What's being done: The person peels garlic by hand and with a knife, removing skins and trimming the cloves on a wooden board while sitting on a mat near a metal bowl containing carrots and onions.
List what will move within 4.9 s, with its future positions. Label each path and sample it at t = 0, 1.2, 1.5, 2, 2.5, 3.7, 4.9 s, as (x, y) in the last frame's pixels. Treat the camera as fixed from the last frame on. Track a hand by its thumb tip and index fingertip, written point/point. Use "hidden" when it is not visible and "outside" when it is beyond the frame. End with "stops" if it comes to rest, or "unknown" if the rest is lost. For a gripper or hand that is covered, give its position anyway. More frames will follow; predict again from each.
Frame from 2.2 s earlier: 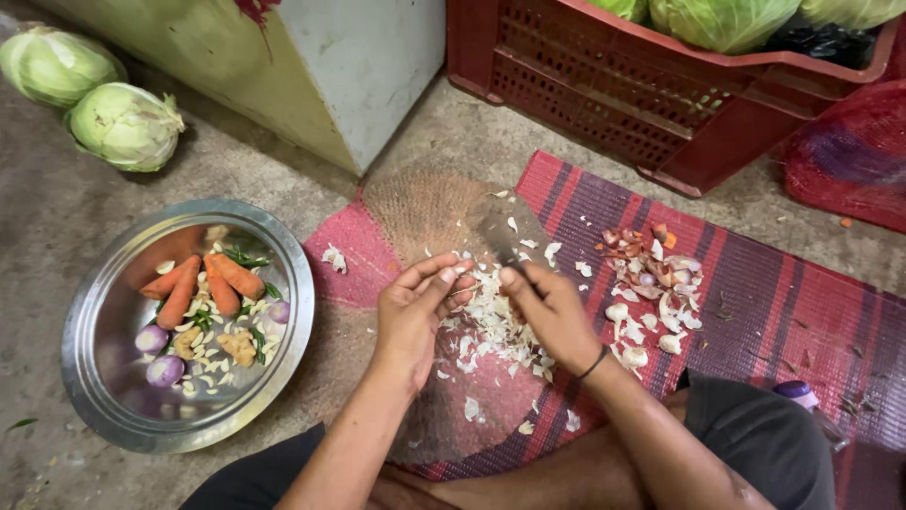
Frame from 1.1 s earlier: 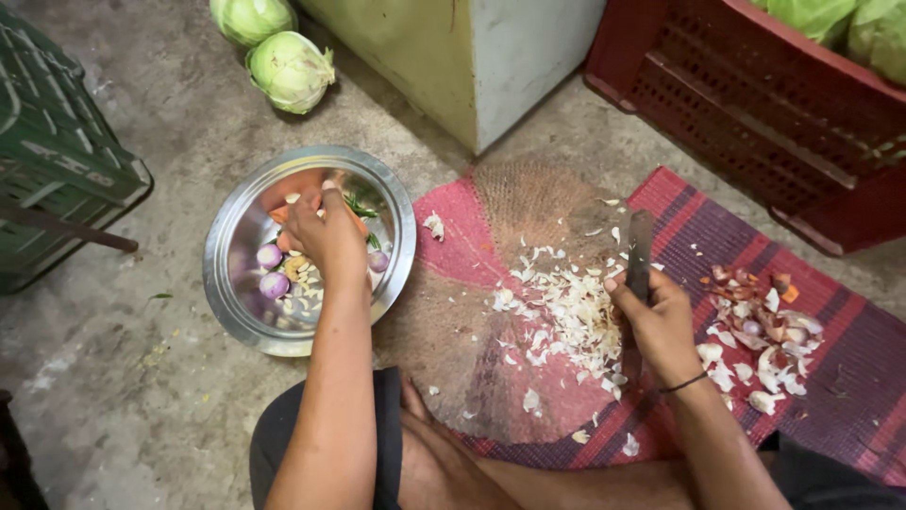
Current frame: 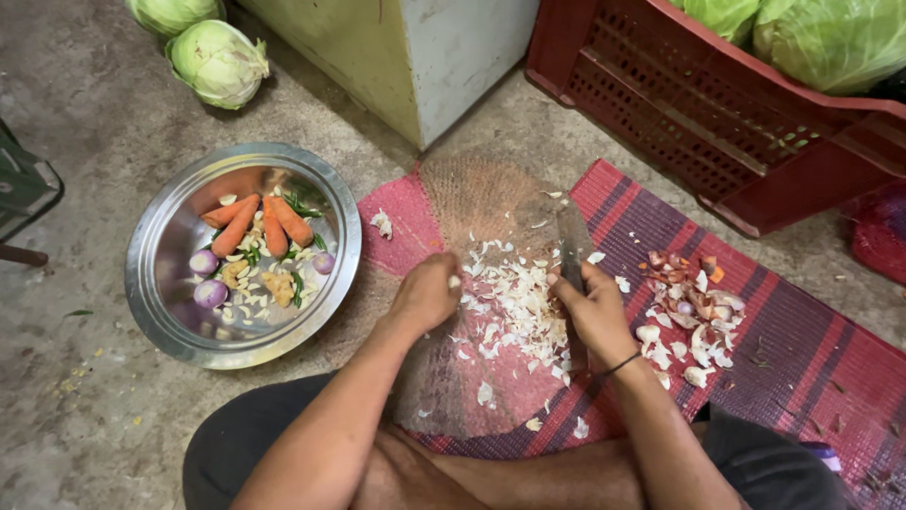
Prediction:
plump garlic clove: (454, 282) (540, 269) (540, 278) (534, 280) (523, 261) (541, 281) (549, 279)
left hand: (456, 290)/(460, 268) (533, 272)/(543, 258) (534, 282)/(541, 270) (527, 285)/(534, 273) (514, 265)/(521, 252) (530, 283)/(535, 269) (534, 272)/(546, 268)
right hand: (550, 279)/(552, 285) (547, 283)/(552, 270) (544, 291)/(549, 272) (543, 295)/(547, 285) (544, 283)/(553, 282) (547, 292)/(542, 300) (570, 276)/(563, 312)

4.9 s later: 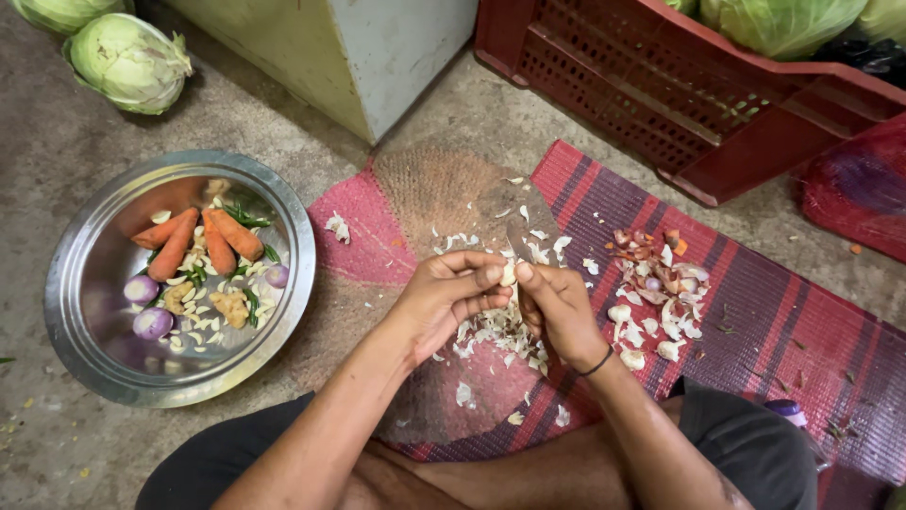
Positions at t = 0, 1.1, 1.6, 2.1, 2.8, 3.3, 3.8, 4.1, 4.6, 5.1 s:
kitchen knife with wooden handle: (529, 280) (541, 264) (534, 278) (526, 274) (540, 270) (533, 276) (533, 277) (533, 280) (522, 279) (540, 264)
plump garlic clove: (507, 273) (495, 264) (506, 277) (505, 277) (489, 257) (504, 279) (504, 278) (501, 278) (505, 269) (482, 246)
left hand: (490, 269)/(502, 262) (483, 269)/(496, 250) (493, 280)/(498, 266) (495, 280)/(499, 269) (474, 257)/(489, 245) (489, 271)/(498, 269) (491, 272)/(502, 269) (489, 270)/(499, 271) (495, 273)/(507, 263) (471, 255)/(477, 235)
right hand: (528, 268)/(525, 305) (522, 273)/(527, 293) (518, 280)/(518, 297) (522, 279)/(526, 309) (520, 278)/(518, 278) (514, 280)/(527, 289) (515, 277)/(528, 293) (511, 277)/(520, 290) (523, 270)/(513, 303) (526, 273)/(527, 295)

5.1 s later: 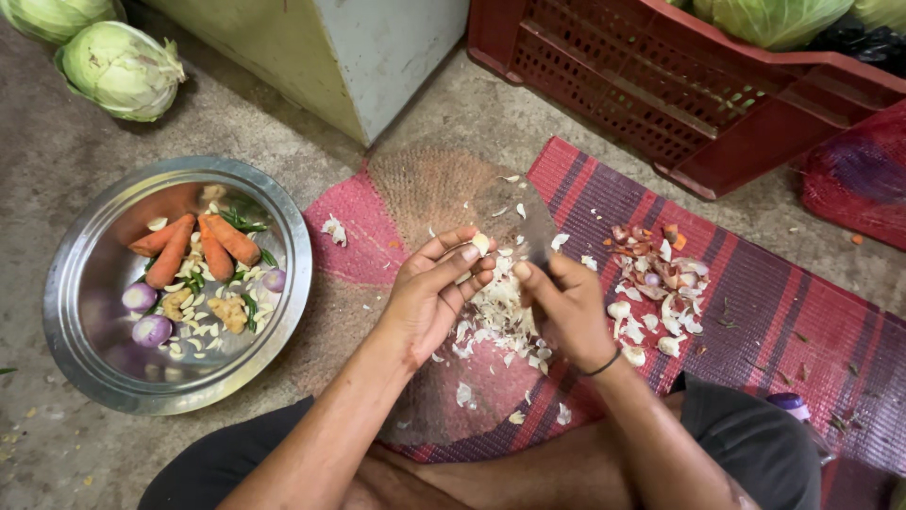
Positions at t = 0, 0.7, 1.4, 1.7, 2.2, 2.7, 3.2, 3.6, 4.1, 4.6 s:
kitchen knife with wooden handle: (539, 261) (546, 265) (535, 282) (538, 283) (538, 282) (538, 282) (522, 293) (545, 271) (543, 270) (535, 270)
plump garlic clove: (480, 244) (495, 260) (506, 283) (507, 283) (507, 283) (508, 284) (502, 265) (480, 247) (504, 262) (508, 267)
small garlic clove: hidden hidden hidden hidden hidden hidden hidden (466, 283) (481, 295) hidden
left hand: (469, 253)/(475, 233) (483, 265)/(494, 249) (492, 277)/(501, 268) (493, 277)/(501, 272) (492, 276)/(501, 272) (492, 277)/(501, 274) (487, 268)/(498, 258) (470, 250)/(487, 232) (488, 261)/(512, 260) (495, 268)/(513, 268)
right hand: (525, 270)/(527, 292) (524, 270)/(524, 282) (515, 286)/(524, 298) (515, 287)/(520, 298) (516, 286)/(525, 300) (516, 289)/(523, 299) (499, 304)/(516, 310) (520, 283)/(524, 272) (519, 275)/(514, 272) (520, 271)/(516, 291)

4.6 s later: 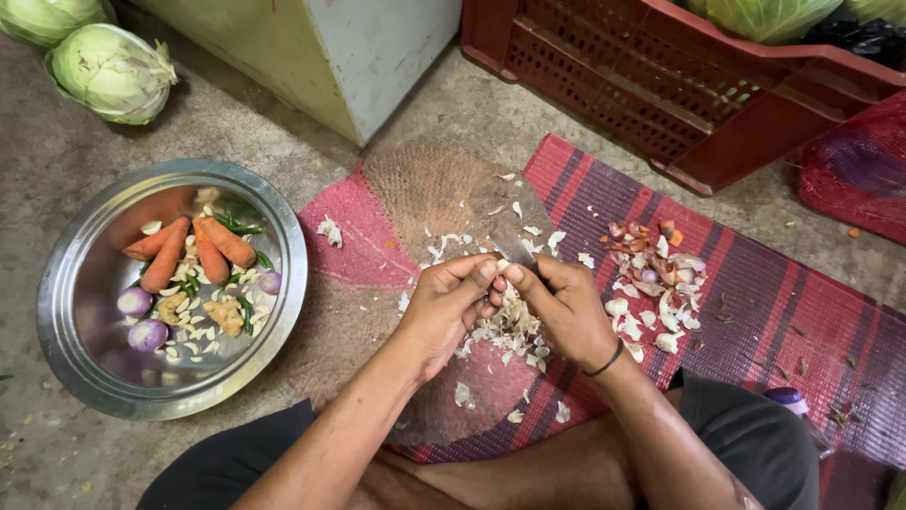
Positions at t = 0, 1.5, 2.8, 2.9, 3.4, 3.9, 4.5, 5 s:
left hand: (489, 266)/(508, 266) (499, 286)/(501, 262) (490, 269)/(493, 255) (491, 270)/(494, 257) (487, 268)/(483, 249) (494, 275)/(473, 245) (493, 277)/(497, 257) (492, 273)/(493, 260)
right hand: (514, 269)/(511, 289) (509, 283)/(509, 265) (517, 267)/(519, 281) (513, 270)/(521, 284) (511, 274)/(524, 294) (508, 279)/(511, 286) (517, 271)/(503, 298) (517, 269)/(511, 297)

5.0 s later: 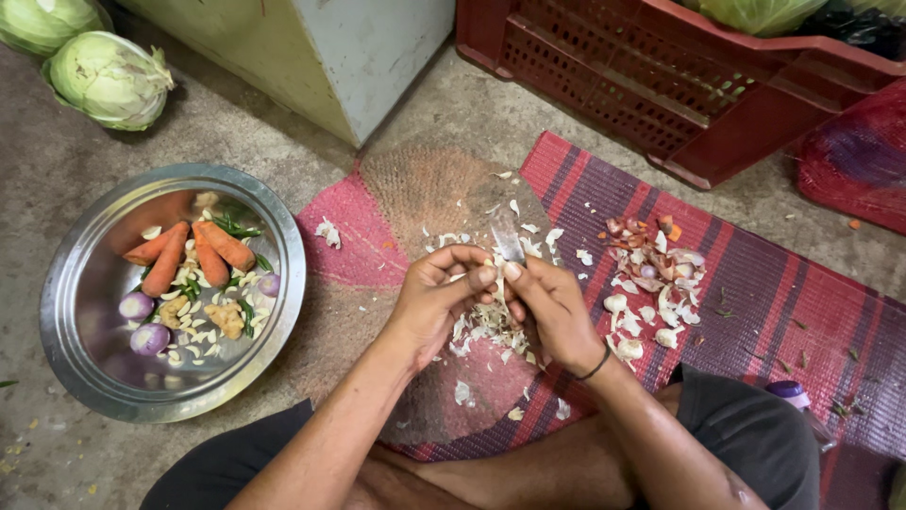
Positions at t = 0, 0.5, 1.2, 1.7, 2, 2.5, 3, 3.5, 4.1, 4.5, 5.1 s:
kitchen knife with wooden handle: (518, 272) (544, 255) (541, 254) (510, 285) (501, 295) (518, 277) (501, 281) (500, 282) (497, 282) (495, 279) (512, 273)
plump garlic clove: (495, 264) (463, 244) hidden hidden hidden hidden hidden hidden hidden hidden hidden
small garlic clove: hidden hidden (232, 245) (469, 290) (474, 303) (485, 273) (480, 271) (481, 272) (478, 269) (471, 264) (449, 288)
slender garlic clove: hidden hidden hidden (463, 279) hidden hidden hidden hidden hidden hidden (449, 295)
left hand: (487, 271)/(489, 258) (457, 248)/(462, 233) (201, 212)/(206, 205) (423, 221)/(480, 234) (436, 236)/(488, 249) (474, 270)/(480, 259) (468, 266)/(467, 244) (470, 267)/(468, 247) (471, 272)/(468, 250) (467, 268)/(467, 246) (441, 248)/(462, 251)
right hand: (513, 267)/(507, 294) (523, 260)/(519, 248) (518, 259)/(519, 259) (493, 292)/(490, 270) (485, 299)/(483, 282) (491, 283)/(490, 279) (495, 285)/(500, 295) (494, 289)/(498, 290) (495, 291)/(497, 289) (495, 290)/(490, 291) (497, 282)/(496, 281)

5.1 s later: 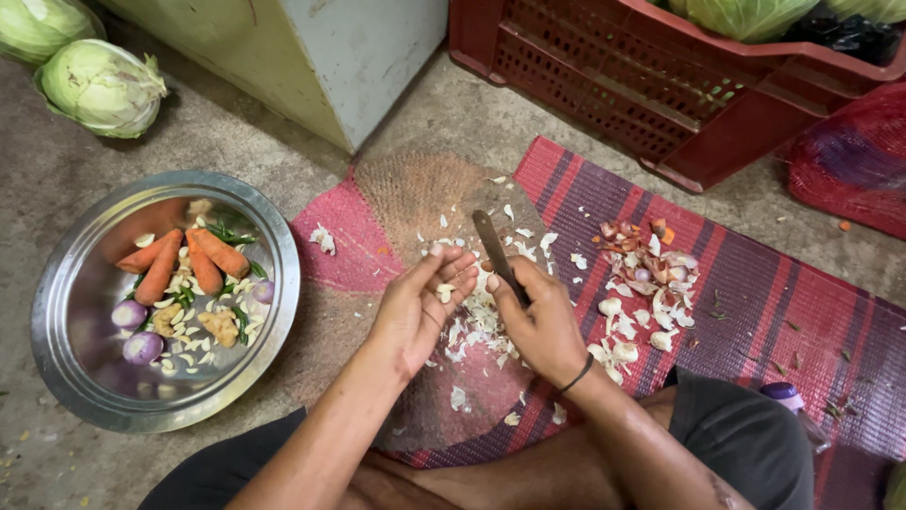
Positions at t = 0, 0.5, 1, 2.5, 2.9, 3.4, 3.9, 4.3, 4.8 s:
kitchen knife with wooden handle: (507, 275) (490, 298) (521, 284) (516, 285) (525, 279) (536, 269) (525, 281) stops
small garlic clove: (444, 290) (466, 310) hidden (467, 310) (467, 306) (460, 301) (454, 297) (450, 293) hidden
slender garlic clove: (444, 297) (465, 295) (490, 274) (481, 287) (487, 280) (491, 271) (471, 263) (464, 256) (487, 273)
left hand: (437, 251)/(457, 254) (440, 251)/(475, 260) (478, 277)/(488, 262) (470, 271)/(477, 273) (459, 270)/(474, 266) (477, 278)/(485, 263) (460, 262)/(465, 255) (454, 257)/(465, 244) (472, 271)/(486, 260)
right hand: (491, 283)/(491, 283) (477, 308)/(481, 293) (502, 277)/(497, 287) (488, 285)/(486, 281) (496, 277)/(494, 276) (509, 269)/(506, 264) (494, 286)/(496, 283) (498, 279)/(494, 267) (497, 279)/(493, 289)

